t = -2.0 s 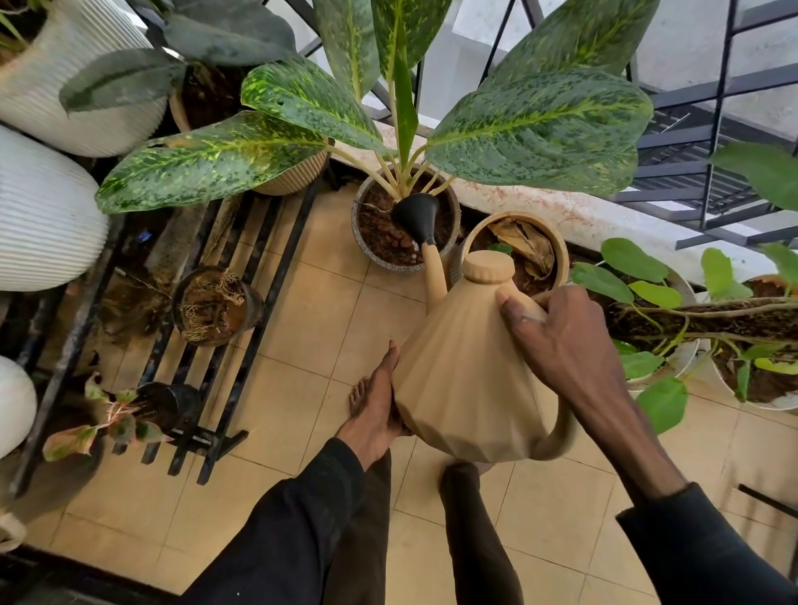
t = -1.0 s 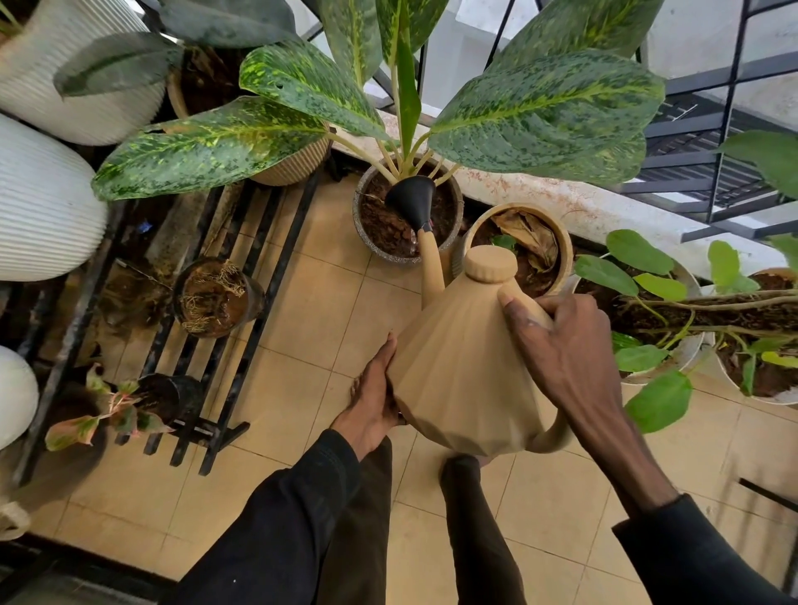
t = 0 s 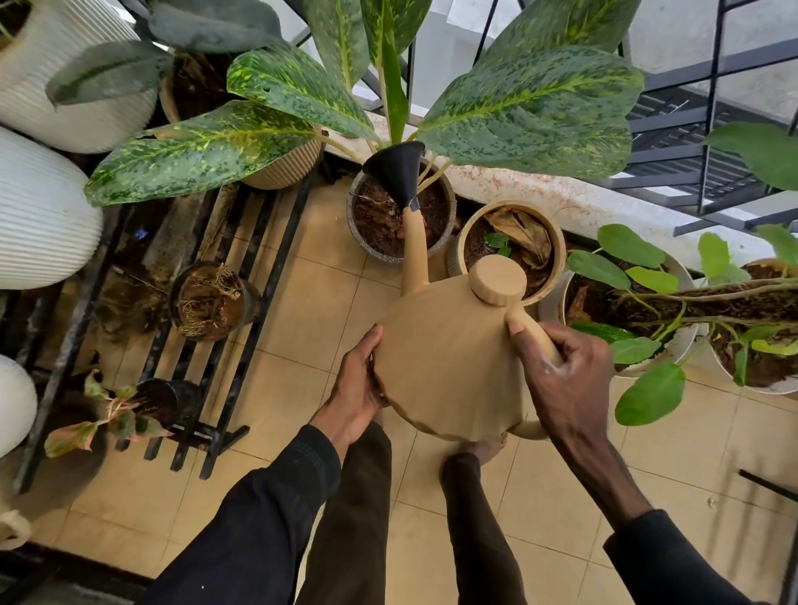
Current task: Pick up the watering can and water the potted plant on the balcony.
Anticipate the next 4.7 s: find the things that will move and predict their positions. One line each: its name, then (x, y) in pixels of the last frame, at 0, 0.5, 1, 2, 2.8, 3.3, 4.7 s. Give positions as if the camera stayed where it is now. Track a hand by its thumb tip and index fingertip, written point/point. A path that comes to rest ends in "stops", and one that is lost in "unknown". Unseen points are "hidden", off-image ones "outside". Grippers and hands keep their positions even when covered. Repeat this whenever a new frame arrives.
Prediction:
tan watering can with black nozzle: (455, 353) (444, 356) (431, 347) (519, 365) (253, 316) (80, 160) outside
left hand: (379, 329)/(396, 334) (369, 332)/(380, 334) (354, 320)/(367, 318) (379, 324)/(394, 307) (118, 276)/(221, 311) outside/(135, 232) outside/(116, 168)
right hand: (520, 323)/(516, 326) (511, 331)/(512, 327) (503, 328)/(504, 323) (724, 313)/(657, 342) (267, 153)/(272, 187) outside outside

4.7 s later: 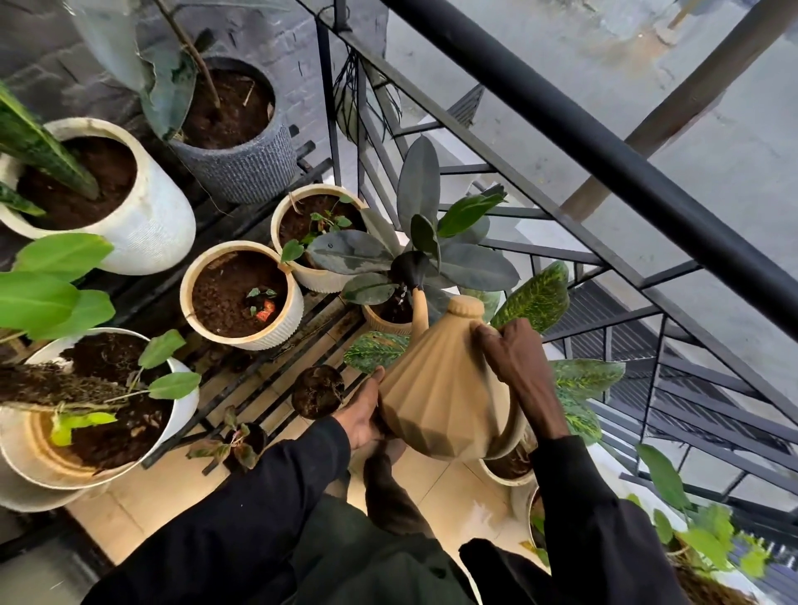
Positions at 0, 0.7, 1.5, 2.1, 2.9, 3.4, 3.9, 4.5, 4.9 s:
tan watering can with black nozzle: (446, 387) (449, 380) (447, 377) (445, 377) (445, 371) (440, 367) (395, 337) (335, 288) (328, 264)
left hand: (382, 366)/(401, 395) (383, 359)/(408, 389) (378, 356)/(398, 383) (381, 352)/(399, 376) (381, 334)/(393, 344) (368, 325)/(385, 336) (337, 283)/(352, 303) (280, 263)/(309, 280) (268, 248)/(304, 278)
right hand: (478, 323)/(497, 350) (479, 313)/(499, 340) (477, 312)/(498, 343) (482, 325)/(502, 361) (519, 343)/(510, 378) (512, 340)/(498, 361) (467, 308)/(454, 324) (349, 210)/(381, 245) (329, 179)/(347, 200)

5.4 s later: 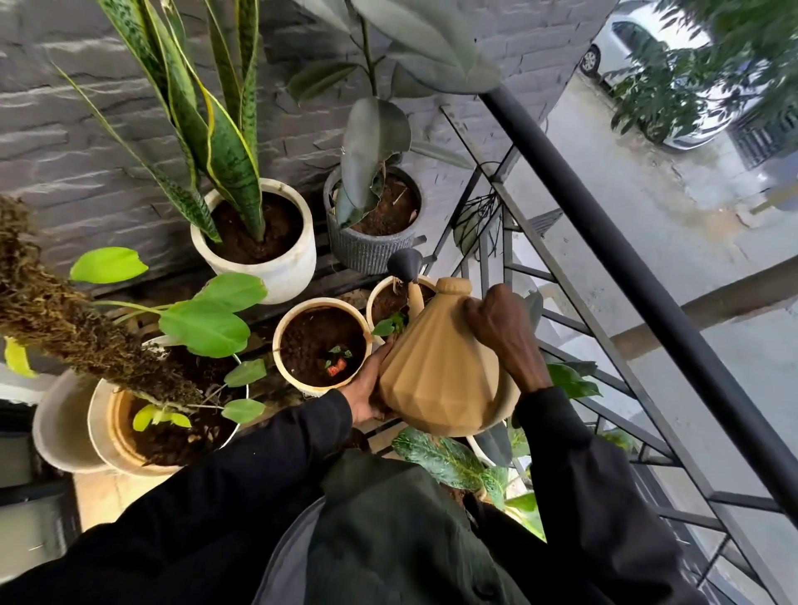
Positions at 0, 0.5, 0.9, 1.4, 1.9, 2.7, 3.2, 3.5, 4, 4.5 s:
tan watering can with black nozzle: (443, 363) (439, 363) (437, 362) (437, 366) (438, 365) (448, 375) (456, 388) (465, 397) (472, 405) (472, 400)
left hand: (394, 341)/(413, 368) (392, 341)/(411, 374) (388, 341)/(405, 372) (388, 342)/(403, 372) (391, 344)/(407, 375) (401, 347)/(411, 375) (405, 354)/(420, 373) (414, 357)/(424, 374) (424, 363)/(421, 363) (420, 363)/(415, 357)
right hand: (471, 300)/(485, 316) (467, 297)/(479, 311) (459, 296)/(473, 309) (459, 300)/(474, 312) (462, 302)/(474, 319) (479, 321)/(498, 346) (493, 340)/(515, 376) (508, 360)/(528, 398) (532, 375)/(547, 410) (527, 374)/(547, 412)

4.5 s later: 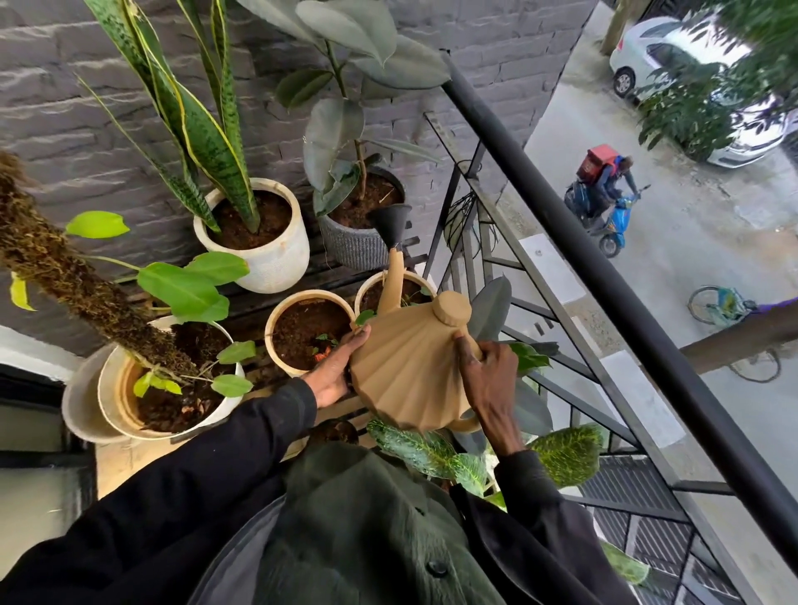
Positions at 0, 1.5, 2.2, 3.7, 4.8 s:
tan watering can with black nozzle: (413, 364) (398, 262) (416, 232) (427, 225) (422, 252)
left hand: (371, 330)/(373, 330) (349, 247)/(372, 280) (368, 231)/(390, 264) (381, 228)/(400, 264) (375, 239)/(392, 262)
right hand: (457, 335)/(474, 371) (422, 196)/(436, 200) (428, 161)/(441, 158) (436, 154)/(446, 149) (448, 205)/(467, 227)

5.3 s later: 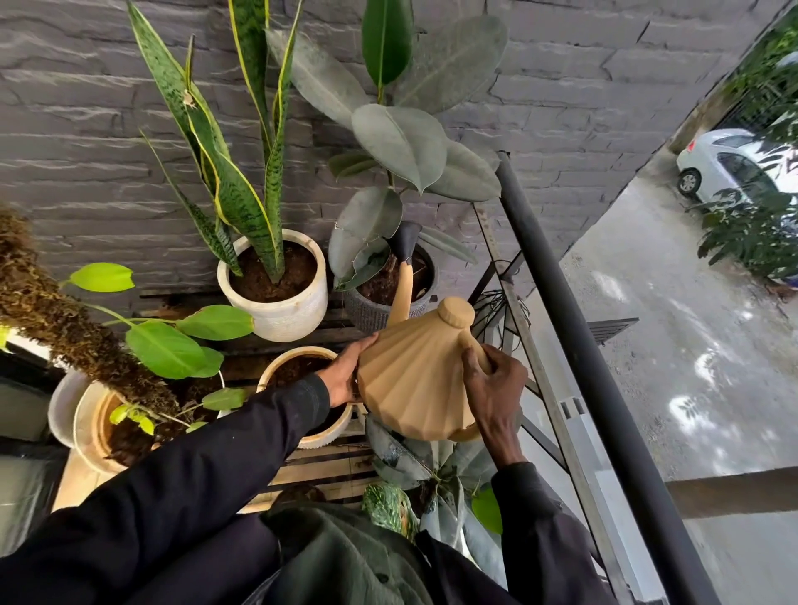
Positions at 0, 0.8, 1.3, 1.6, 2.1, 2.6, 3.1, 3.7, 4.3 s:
tan watering can with black nozzle: (420, 373) (425, 383) (383, 397) (342, 386) (323, 359) (317, 347) (319, 338) (321, 336) (317, 349)
left hand: (378, 332)/(388, 359) (379, 343)/(388, 364) (336, 361)/(348, 376) (293, 362)/(312, 382) (273, 353)/(299, 378) (269, 348)/(295, 375) (271, 342)/(298, 372) (270, 339)/(300, 371) (268, 343)/(291, 370)
right hand: (468, 342)/(468, 372) (476, 356)/(470, 371) (422, 358)/(427, 381) (369, 332)/(392, 362) (338, 292)/(350, 305) (318, 274)/(332, 277) (315, 265)/(329, 262) (312, 262)/(327, 254) (336, 289)/(341, 304)

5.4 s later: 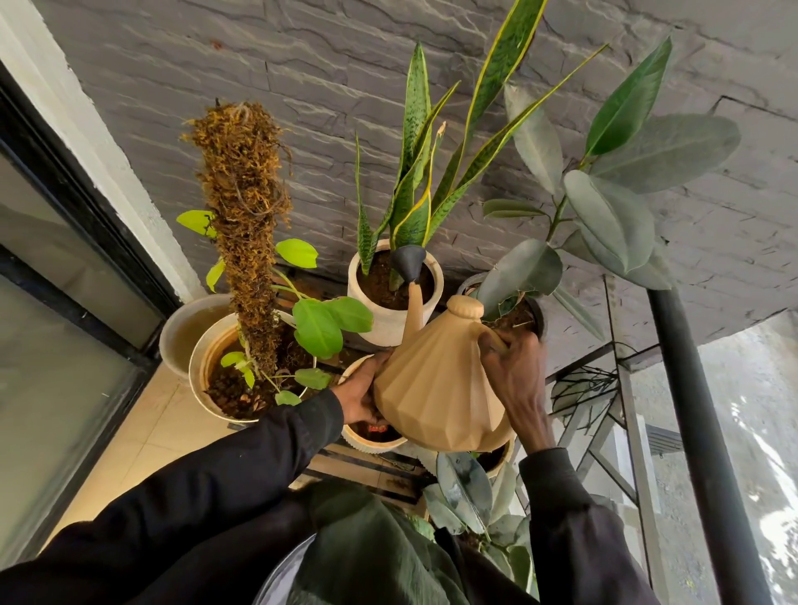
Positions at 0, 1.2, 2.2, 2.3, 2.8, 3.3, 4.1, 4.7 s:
tan watering can with black nozzle: (440, 380) (440, 390) (441, 410) (442, 417) (445, 475) (445, 483) (428, 475) (420, 474)
left hand: (393, 350)/(399, 377) (392, 356)/(400, 379) (399, 366)/(406, 388) (401, 369)/(407, 390) (397, 432)/(403, 456) (400, 452)/(395, 478) (382, 445)/(387, 476) (373, 443)/(382, 474)
right hand: (484, 344)/(493, 361) (491, 351)/(498, 379) (498, 385)/(496, 392) (498, 391)/(491, 389) (488, 423)/(486, 425) (485, 433)/(500, 460) (462, 419)/(469, 439) (457, 422)/(466, 443)

